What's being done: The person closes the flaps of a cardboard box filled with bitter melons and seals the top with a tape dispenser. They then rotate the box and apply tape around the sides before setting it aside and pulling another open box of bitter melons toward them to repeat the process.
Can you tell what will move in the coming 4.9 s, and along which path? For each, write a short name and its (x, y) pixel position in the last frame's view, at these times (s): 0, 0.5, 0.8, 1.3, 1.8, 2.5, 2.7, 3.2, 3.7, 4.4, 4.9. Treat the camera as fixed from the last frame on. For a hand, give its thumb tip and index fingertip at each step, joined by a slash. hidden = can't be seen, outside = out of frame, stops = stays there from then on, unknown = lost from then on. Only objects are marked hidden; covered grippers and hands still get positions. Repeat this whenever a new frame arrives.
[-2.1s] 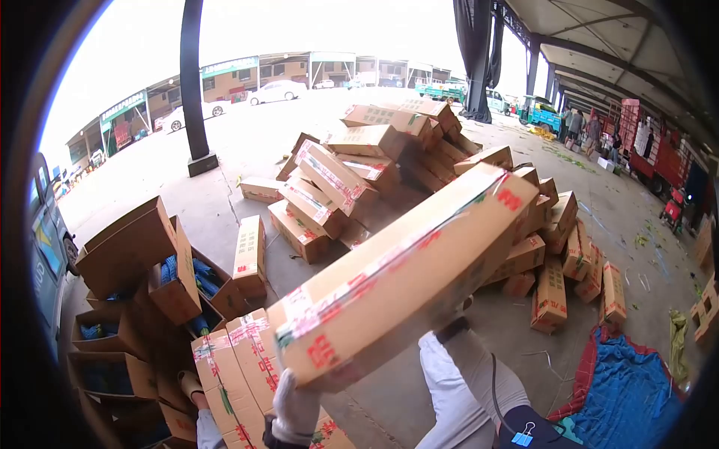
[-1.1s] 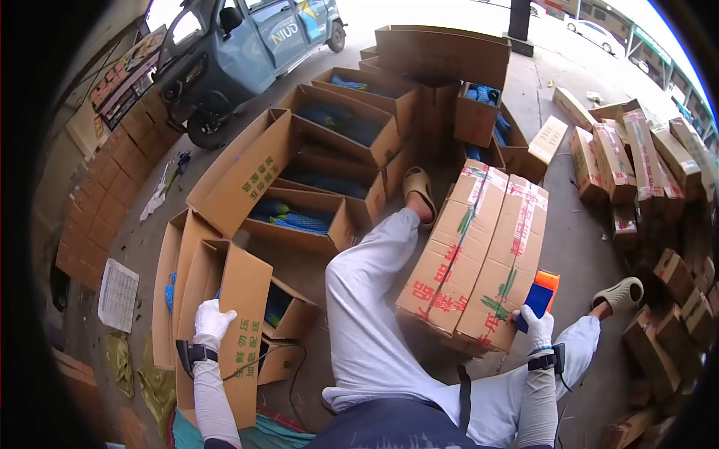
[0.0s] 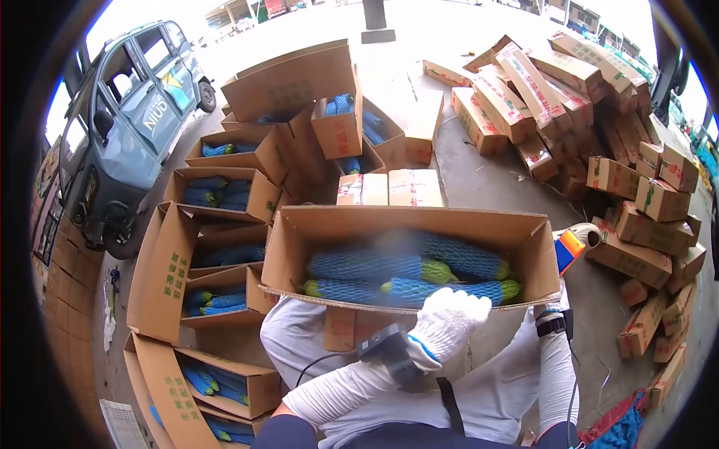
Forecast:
long cardboard box of bitter melons: (410, 260) (400, 265) (392, 268) (381, 271) (383, 276) (361, 277) (348, 275) (346, 281) (387, 279) (393, 282) (429, 292)
blue and orange tape dispenser: (567, 249) (534, 227) (508, 238) (447, 243) (442, 270) (408, 253) (415, 252) (420, 255) (410, 264) (417, 259) (533, 278)
left hand: (469, 315)/(474, 309) (281, 269)/(281, 265) (312, 321)/(300, 283) (355, 276)/(349, 239) (380, 304)/(367, 267) (333, 262)/(368, 249) (356, 258)/(379, 235) (277, 254)/(290, 243) (283, 272)/(292, 266) (369, 262)/(359, 233) (374, 256)/(362, 231)
right hand: (552, 263)/(543, 257) (556, 228)/(539, 242) (524, 244)/(508, 246) (465, 261)/(450, 257) (452, 295)/(434, 270) (421, 258)/(420, 262) (423, 262)/(425, 263) (433, 267)/(444, 265) (410, 272)/(436, 267) (399, 271)/(446, 262) (532, 281)/(541, 281)

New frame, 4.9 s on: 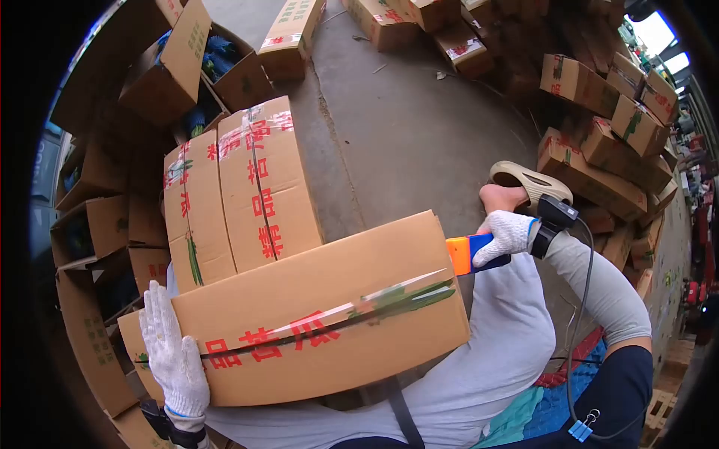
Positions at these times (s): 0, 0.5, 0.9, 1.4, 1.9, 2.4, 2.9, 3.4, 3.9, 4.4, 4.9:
long cardboard box of bitter melons: (303, 320) (287, 308) (265, 305) (257, 314) (298, 298) (302, 309) (276, 298) (276, 298) (289, 307) (297, 324) (276, 336)
blue and orange tape dispenser: (474, 254) (490, 245) (487, 271) (476, 250) (465, 281) (447, 314) (522, 409) outside (415, 372) (389, 137) (421, 149)
left hand: (186, 333)/(159, 291) (268, 345)/(241, 291) (288, 376)/(255, 329) (297, 398)/(266, 345) (291, 365)/(258, 306) (290, 367)/(272, 310) outside/(360, 407) outside/(479, 439) (397, 213)/(386, 203) (336, 165)/(332, 145) (369, 185)/(394, 183)
right hand: (473, 264)/(488, 253) (453, 270)/(478, 255) (456, 301)/(471, 276) (448, 280)/(462, 255) (464, 280)/(483, 272) (421, 299)/(425, 287) (515, 438)/(504, 399) outside/(443, 447) (406, 396)/(401, 373) (384, 149)/(367, 128) (415, 115)/(390, 84)

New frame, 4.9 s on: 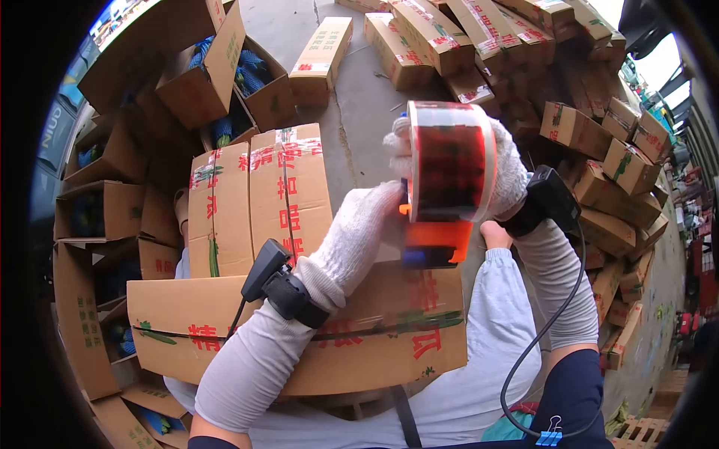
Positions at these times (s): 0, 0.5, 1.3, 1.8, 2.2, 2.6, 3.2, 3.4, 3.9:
long cardboard box of bitter melons: (303, 331) (307, 328) (283, 414) outside outside (310, 342) (310, 406) (323, 409) (351, 365)
blue and orange tape dispenser: (444, 185) (482, 371) (477, 316) (492, 436) (471, 425) (457, 406) (475, 448) (441, 422) hidden
left hand: (403, 209)/(420, 210) (341, 330)/(346, 279) (401, 444)/(406, 428) outside/(493, 412) (492, 413)/(489, 402) (381, 282)/(359, 277) (401, 408)/(393, 361) (401, 410)/(395, 358) (390, 329)/(384, 310)
right hand: (443, 159)/(424, 132) (451, 379)/(465, 366) (433, 355)/(450, 329) outside/(471, 421) outside/(453, 429) (449, 430)/(442, 419) outside (435, 442)/(427, 434) (399, 321)/(386, 309)

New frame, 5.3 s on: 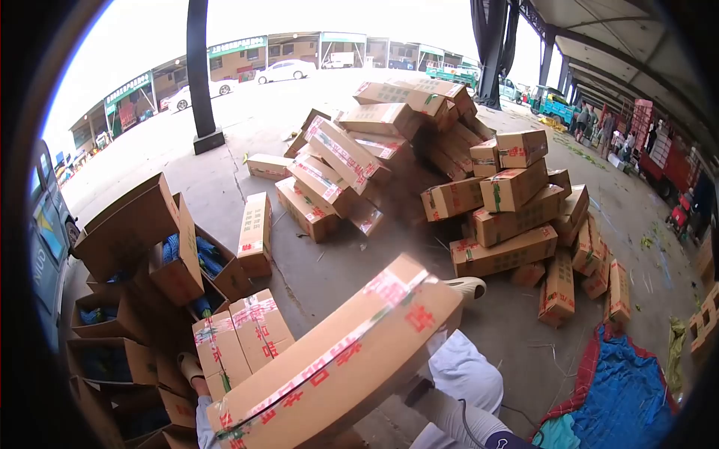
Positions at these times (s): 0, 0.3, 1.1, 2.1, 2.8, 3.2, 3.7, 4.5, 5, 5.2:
long cardboard box of bitter melons: (337, 357) (465, 98) hidden (475, 129) (475, 129) (475, 129) (475, 129) (475, 129) hidden hidden
long cardboard box of bitter melons: hidden hidden hidden (266, 397) (263, 397) (262, 395) (259, 393) (262, 398) (249, 408) (256, 409)
blue and orange tape dispenser: hidden (451, 271) (328, 408) (412, 321) (358, 360) (363, 349) (317, 380) (320, 387) (294, 376) (260, 390)
left hand: outside/(241, 438) (313, 241)/(309, 204) unknown
right hand: (433, 287)/(439, 275) (428, 283)/(426, 272) (324, 424)/(331, 418) (387, 344)/(389, 345) (377, 361)/(366, 352) (382, 355)/(368, 347) (333, 395)/(320, 388) (340, 409)/(324, 396) (313, 385)/(297, 374) (267, 389)/(279, 391)

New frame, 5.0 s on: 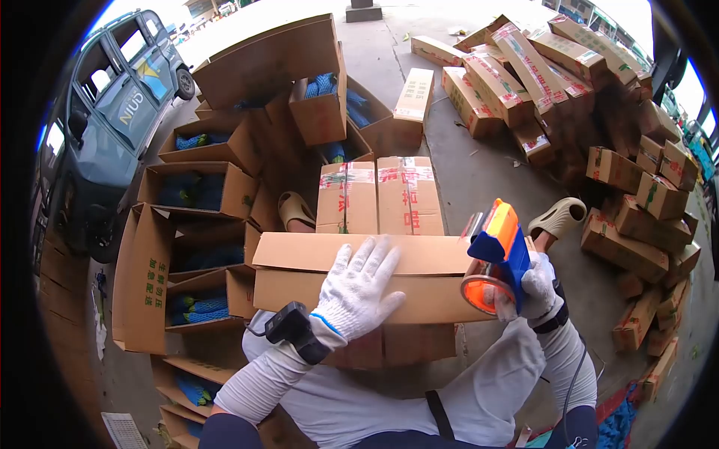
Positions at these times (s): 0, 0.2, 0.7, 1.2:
long cardboard box of bitter melons: (382, 277) (380, 279) (355, 278) (356, 279)
blue and orange tape dispenser: (494, 260) (421, 261) (423, 260) (424, 268)
left hand: (397, 296)/(393, 250) (391, 289)/(386, 250) (372, 247)/(390, 233) (189, 247)/(200, 241)
right hand: (528, 279)/(487, 259) (442, 263)/(437, 270) (439, 274)/(432, 273) (435, 278)/(452, 277)

